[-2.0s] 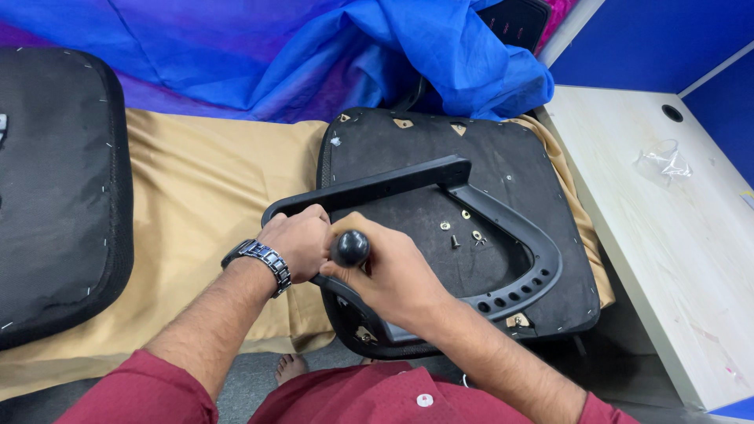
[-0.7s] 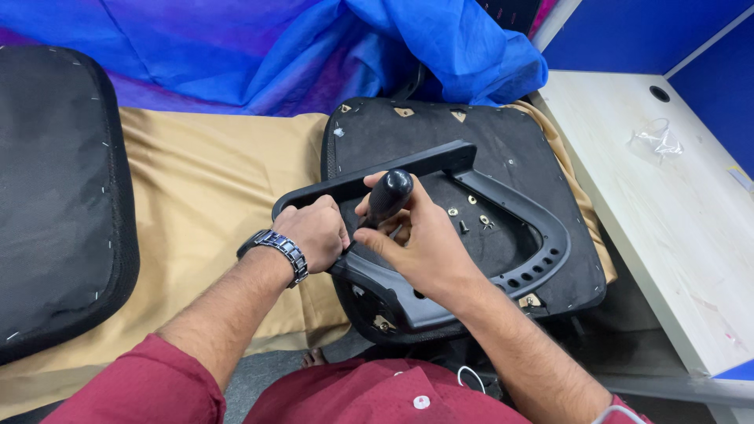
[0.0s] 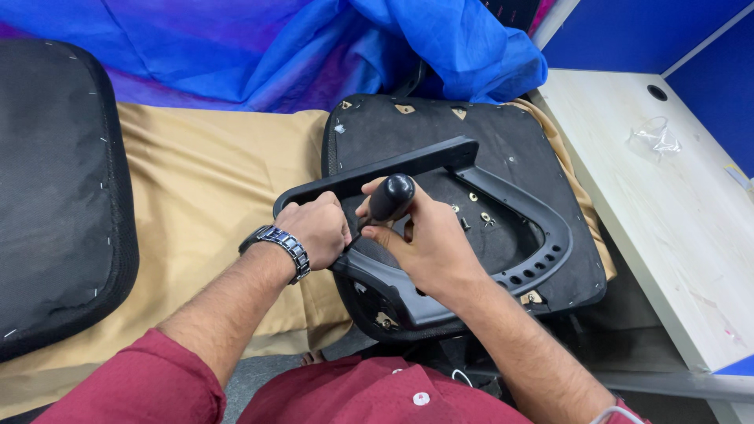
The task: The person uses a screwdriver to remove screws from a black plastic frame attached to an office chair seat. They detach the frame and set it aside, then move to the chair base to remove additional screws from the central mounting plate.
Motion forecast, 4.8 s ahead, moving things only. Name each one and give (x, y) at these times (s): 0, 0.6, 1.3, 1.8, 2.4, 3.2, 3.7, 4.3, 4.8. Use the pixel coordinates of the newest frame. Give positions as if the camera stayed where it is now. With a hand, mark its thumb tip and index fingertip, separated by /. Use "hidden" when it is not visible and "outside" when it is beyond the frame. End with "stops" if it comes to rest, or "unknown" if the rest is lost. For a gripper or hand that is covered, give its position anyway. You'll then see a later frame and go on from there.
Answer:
black-handled screwdriver: (386, 203) (406, 214) (413, 224) (401, 227) (388, 226) (391, 214) (374, 227) (424, 242) (411, 252)
left hand: (340, 240)/(343, 246) (340, 240)/(342, 248) (341, 237)/(341, 246) (342, 237)/(342, 245) (346, 244)/(342, 245) (346, 239)/(343, 244) (354, 250)/(344, 242) (344, 235)/(340, 240) (344, 234)/(342, 244)
right hand: (364, 233)/(366, 192) (372, 232)/(387, 212) (377, 239)/(392, 220) (372, 247)/(389, 214) (348, 245)/(372, 217) (361, 237)/(368, 221) (344, 244)/(362, 224) (392, 250)/(404, 232) (383, 259)/(390, 239)

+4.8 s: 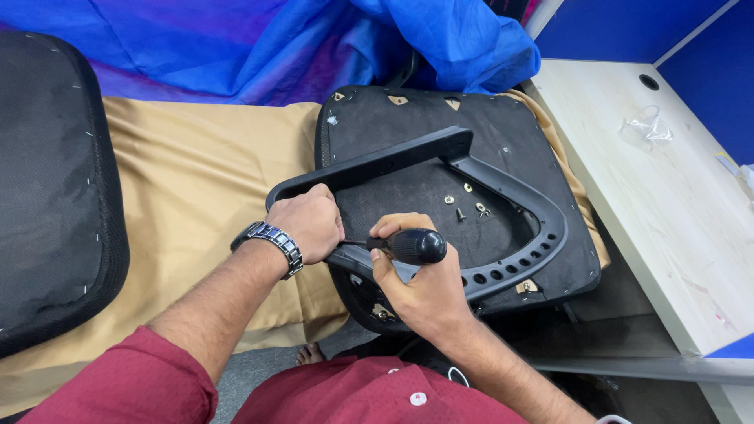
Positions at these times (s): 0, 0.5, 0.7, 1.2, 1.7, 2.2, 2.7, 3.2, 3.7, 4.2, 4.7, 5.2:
black-handled screwdriver: (403, 246) (394, 257) (397, 257) (421, 239) (436, 242) (438, 247) (506, 237) (494, 236) (488, 232) (495, 209) (437, 201) (402, 190)
black plastic armrest frame: (386, 157) (386, 157) (386, 157) (388, 158) (383, 160) (391, 163) (394, 163) (430, 165) (430, 165) (430, 165) (393, 173) (381, 180)
left hand: (337, 230)/(335, 239) (335, 225)/(334, 228) (336, 223)/(335, 229) (333, 233)/(339, 232) (334, 243)/(336, 241) (338, 242)/(336, 243) (414, 222)/(402, 228) (453, 218)/(451, 214) (456, 218)/(455, 214) (436, 221)/(433, 216) (293, 213)/(262, 185) (300, 216)/(296, 213)
right hand: (375, 253)/(382, 233) (367, 262)/(371, 242) (369, 260)/(374, 242) (392, 246)/(406, 228) (414, 247)/(431, 228) (416, 252)/(433, 233) (494, 226)/(499, 228) (479, 229)/(475, 223) (475, 224)/(468, 221) (494, 195)/(476, 206) (435, 188)/(417, 195) (389, 181)/(376, 185)

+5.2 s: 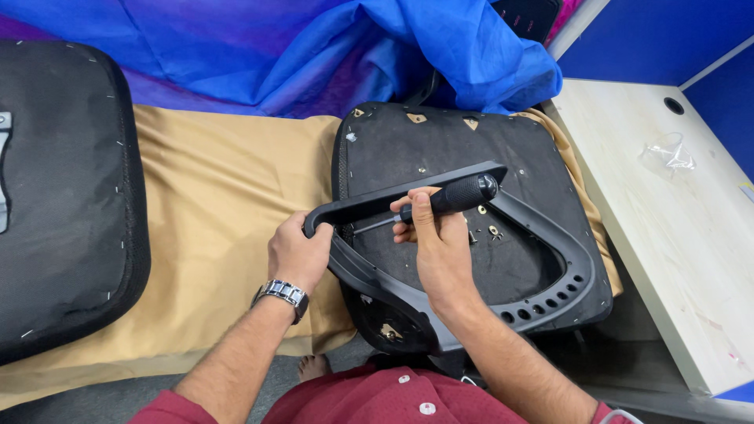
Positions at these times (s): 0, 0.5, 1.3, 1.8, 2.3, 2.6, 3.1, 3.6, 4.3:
black-handled screwdriver: (434, 204) (462, 221) (475, 214) (430, 185) (426, 180) (427, 182) (426, 180) (421, 177) (378, 145)
black plastic armrest frame: (412, 192) (451, 197) (455, 188) (454, 184) (459, 182) (459, 184) (457, 185) (458, 182) (464, 180)
left hand: (324, 223)/(319, 219) (354, 213)/(350, 206) (352, 201)/(346, 196) (353, 196)/(351, 184) (353, 198)/(356, 186) (353, 199)/(357, 188) (355, 199)/(360, 189) (360, 201)/(363, 191) (368, 198)/(369, 190)
right hand: (422, 194)/(407, 196) (454, 210)/(438, 211) (450, 214)/(451, 204) (402, 190)/(404, 184) (400, 187)/(403, 182) (401, 190)/(402, 183) (402, 189)/(402, 184) (396, 188)/(399, 181) (365, 176)/(374, 153)

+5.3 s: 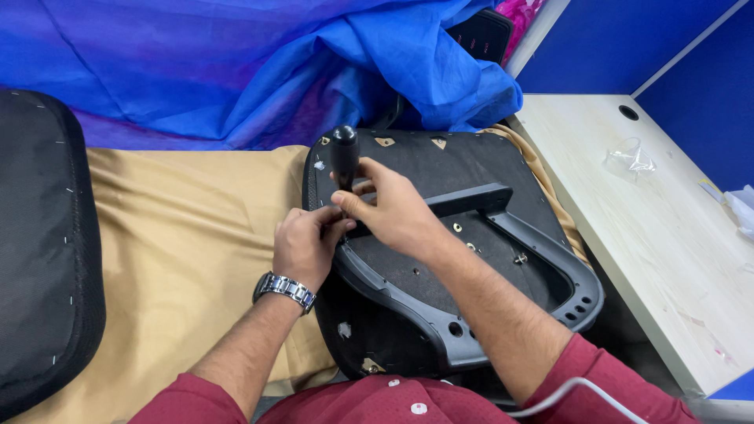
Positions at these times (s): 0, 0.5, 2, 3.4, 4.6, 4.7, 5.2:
black-handled screwdriver: (344, 167) (351, 168) (351, 170) (363, 176) (337, 168) (344, 163) (376, 164)
left hand: (352, 222)/(341, 215) (347, 221)/(347, 213) (353, 228)/(336, 225) (356, 233)/(340, 226) (346, 223)/(339, 213) (346, 222)/(340, 210) (323, 207)/(337, 203)
right hand: (336, 198)/(339, 175) (347, 191)/(344, 171) (343, 197)/(340, 162) (342, 208)/(357, 186) (333, 198)/(337, 172) (337, 194)/(338, 170) (360, 189)/(364, 163)

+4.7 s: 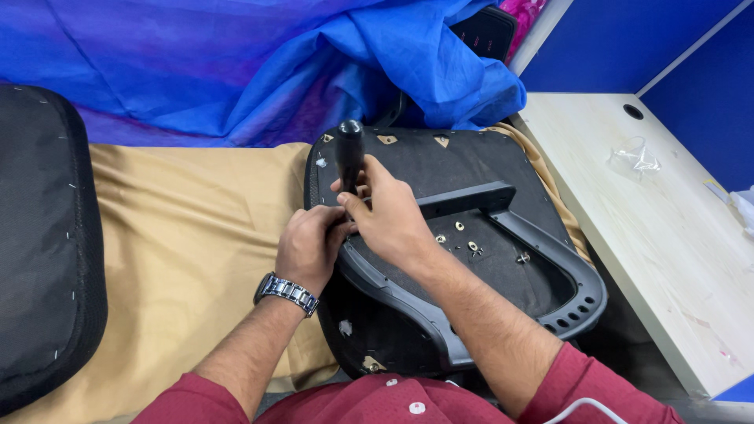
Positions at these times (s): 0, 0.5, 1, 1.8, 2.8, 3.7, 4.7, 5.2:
black-handled screwdriver: (350, 165) (382, 166) (373, 169) (338, 175) (339, 170) (339, 172) (350, 164) (350, 161)
left hand: (350, 224)/(344, 211) (328, 208)/(341, 204) (327, 211)/(341, 206) (348, 229)/(341, 221) (342, 223)/(340, 214) (334, 223)/(333, 213) (344, 216)/(339, 211) (343, 218)/(339, 211)
right hand: (342, 195)/(343, 172) (366, 191)/(370, 165) (357, 195)/(361, 170) (338, 211)/(325, 188) (334, 206)/(330, 172) (318, 210)/(328, 172) (340, 193)/(343, 162) (342, 190)/(338, 160)

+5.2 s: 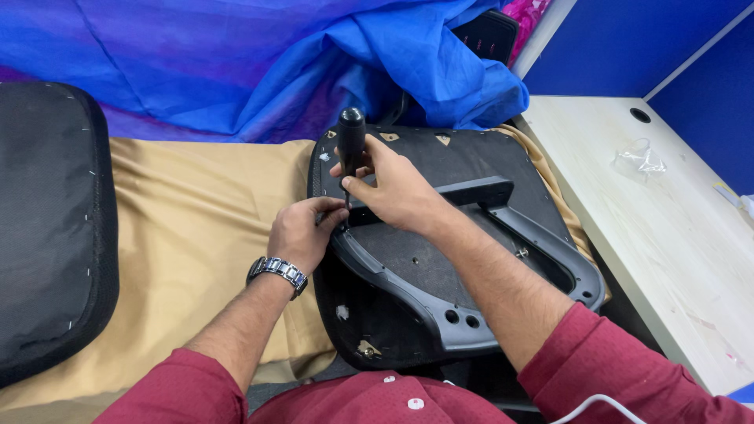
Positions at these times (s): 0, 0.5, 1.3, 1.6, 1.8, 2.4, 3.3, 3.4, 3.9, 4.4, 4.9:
black-handled screwdriver: (350, 153) (353, 155) (349, 161) (345, 171) (353, 164) (362, 174) (362, 174) (363, 176) (403, 177) (352, 226) (347, 222)
black plastic armrest frame: (436, 196) (434, 196) (434, 195) (436, 195) (434, 194) (434, 196) (433, 195) (433, 194) (432, 190) (421, 194) (424, 193)
left hand: (347, 210)/(342, 204) (351, 211)/(348, 204) (358, 221)/(350, 211) (360, 224)/(345, 211) (359, 220)/(353, 208) (356, 226)/(352, 215) (352, 221)/(350, 211) (350, 222)/(342, 216) (323, 211)/(326, 205) stops
right hand: (343, 181)/(338, 152) (339, 185)/(341, 153) (340, 194)/(336, 157) (332, 206)/(337, 181) (344, 198)/(339, 165) (342, 202)/(341, 165) (351, 206)/(347, 173) (346, 209)/(346, 184) (393, 205)/(392, 200) (352, 239)/(349, 224) (352, 233)/(353, 220)

